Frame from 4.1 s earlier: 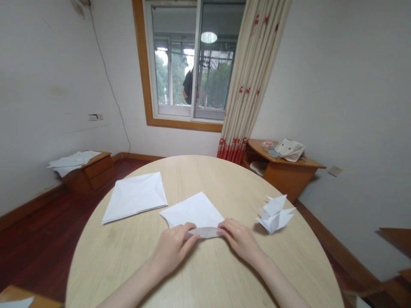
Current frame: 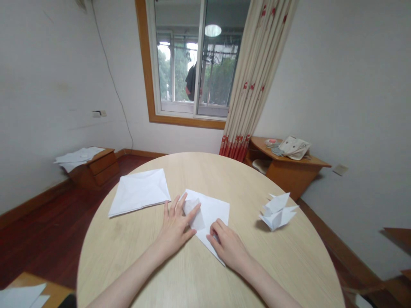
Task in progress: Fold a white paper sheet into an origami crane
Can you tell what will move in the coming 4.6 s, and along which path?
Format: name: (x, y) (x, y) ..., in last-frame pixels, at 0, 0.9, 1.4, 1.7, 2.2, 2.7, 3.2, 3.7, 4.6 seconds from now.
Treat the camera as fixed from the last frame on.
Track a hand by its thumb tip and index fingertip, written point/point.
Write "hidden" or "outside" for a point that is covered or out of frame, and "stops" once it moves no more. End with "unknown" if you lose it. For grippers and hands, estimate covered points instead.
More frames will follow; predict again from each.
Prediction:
left hand: (190, 225)/(200, 205) (195, 228)/(186, 195) (194, 228)/(186, 195) (194, 228)/(185, 195) (194, 228)/(185, 194) (194, 228)/(185, 195) (193, 228)/(185, 195) (194, 228)/(186, 195) (195, 225)/(190, 196)
right hand: (210, 234)/(210, 238) (198, 232)/(202, 233) (202, 237)/(206, 240) (205, 242)/(209, 246) (210, 248)/(216, 256) (217, 255)/(222, 262) (222, 263)/(228, 265) (226, 268)/(228, 269) (213, 236)/(219, 243)

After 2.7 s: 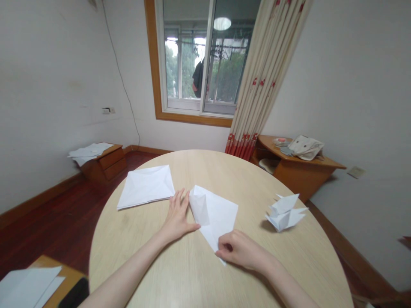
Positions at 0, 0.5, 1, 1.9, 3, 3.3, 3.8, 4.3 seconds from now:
left hand: (198, 225)/(190, 192) (197, 225)/(190, 192) (197, 224)/(190, 192) (199, 222)/(195, 193) (204, 229)/(207, 230) (206, 235)/(209, 236) (201, 228)/(205, 226) (200, 230)/(203, 218)
right hand: (220, 252)/(225, 259) (225, 260)/(232, 262) (229, 265)/(231, 266) (217, 233)/(222, 241) (216, 232)/(208, 222) (216, 235)/(211, 218) (218, 233)/(212, 221) (220, 238)/(213, 229)

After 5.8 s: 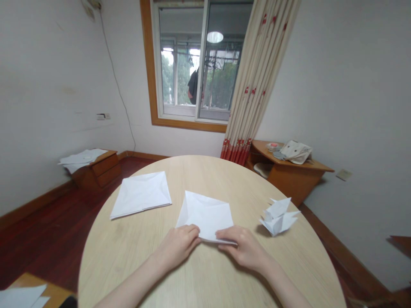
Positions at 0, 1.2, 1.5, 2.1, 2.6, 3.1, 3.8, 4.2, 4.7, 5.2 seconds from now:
white square paper sheet: (205, 220) (205, 224) (204, 224) (201, 227) (201, 228) (200, 228) (200, 227) (199, 225) stops
left hand: (199, 238)/(198, 241) (196, 247)/(201, 241) (198, 245)/(201, 243) (201, 248)/(201, 253) (203, 257)/(204, 254) (204, 258)/(205, 253) (202, 256)/(207, 247) (202, 253)/(206, 243) (201, 248)/(205, 240) (198, 249)/(205, 240)
right hand: (220, 246)/(214, 240) (217, 229)/(224, 208) (217, 228)/(224, 207) (213, 236)/(208, 223) (215, 237)/(206, 224) (213, 236)/(205, 223) (213, 236)/(207, 216) (213, 232)/(214, 209) (216, 233)/(220, 238) (216, 235)/(219, 242)

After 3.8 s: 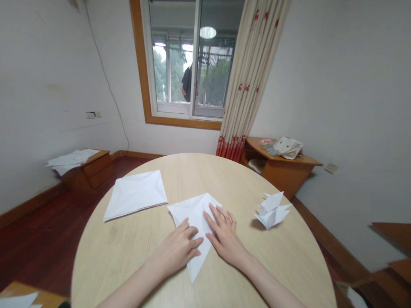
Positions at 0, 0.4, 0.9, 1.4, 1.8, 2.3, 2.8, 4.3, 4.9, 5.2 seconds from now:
left hand: (199, 253)/(204, 243) (199, 249)/(203, 239) (198, 245)/(202, 237) (194, 246)/(202, 236) (194, 246)/(202, 236) (194, 246)/(202, 236) (193, 245)/(202, 237) (205, 255)/(212, 249) (204, 246)/(212, 233) (204, 244)/(210, 230)
right hand: (209, 232)/(203, 213) (209, 229)/(210, 206) (212, 229)/(217, 234) (212, 231)/(216, 238) (209, 239)/(213, 245) (205, 255)/(209, 259) (202, 272)/(206, 275) (227, 219)/(220, 213) (227, 218)/(219, 215) (223, 227)/(214, 226)

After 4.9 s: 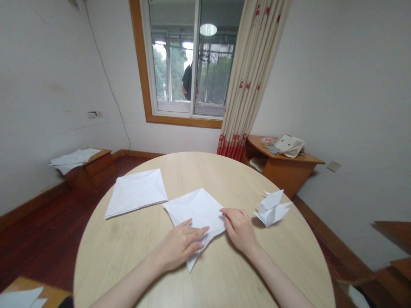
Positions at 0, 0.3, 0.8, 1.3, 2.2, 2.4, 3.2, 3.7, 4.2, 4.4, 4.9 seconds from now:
left hand: (204, 243)/(211, 230) (203, 241)/(209, 228) (198, 233)/(201, 225) (199, 238)/(198, 226) (191, 235)/(201, 229) (191, 236)/(202, 229) (203, 244)/(201, 234) (202, 244)/(202, 233) (200, 245)/(200, 234) (199, 246)/(201, 235) (200, 247)/(205, 235)
right hand: (227, 216)/(218, 213) (223, 225)/(213, 224) (219, 230)/(208, 227) (216, 237)/(203, 238) (216, 247)/(208, 226) (218, 245)/(209, 228) (218, 227)/(214, 231) (218, 219)/(215, 203) (212, 219)/(226, 199) (210, 220)/(220, 200) (210, 223)/(215, 202)

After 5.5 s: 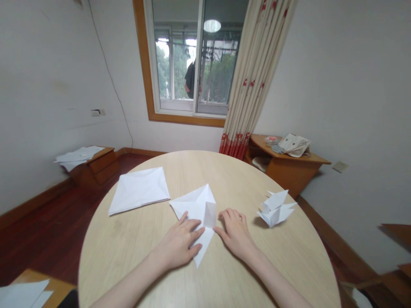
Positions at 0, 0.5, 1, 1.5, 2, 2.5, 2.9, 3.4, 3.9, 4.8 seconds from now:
left hand: (201, 245)/(207, 230) (194, 239)/(208, 232) (188, 236)/(207, 232) (188, 235)/(206, 232) (196, 236)/(207, 232) (198, 232)/(203, 234) (196, 232)/(199, 224) (197, 232)/(197, 219) (192, 252)/(197, 218) (186, 221)/(186, 216)
right hand: (217, 222)/(218, 220) (216, 231)/(219, 241) (210, 246)/(214, 255) (203, 265)/(210, 269) (203, 245)/(210, 257) (219, 226)/(211, 217) (220, 221)/(215, 218) (225, 217)/(220, 216) (222, 220)/(220, 218) (228, 227)/(224, 224)

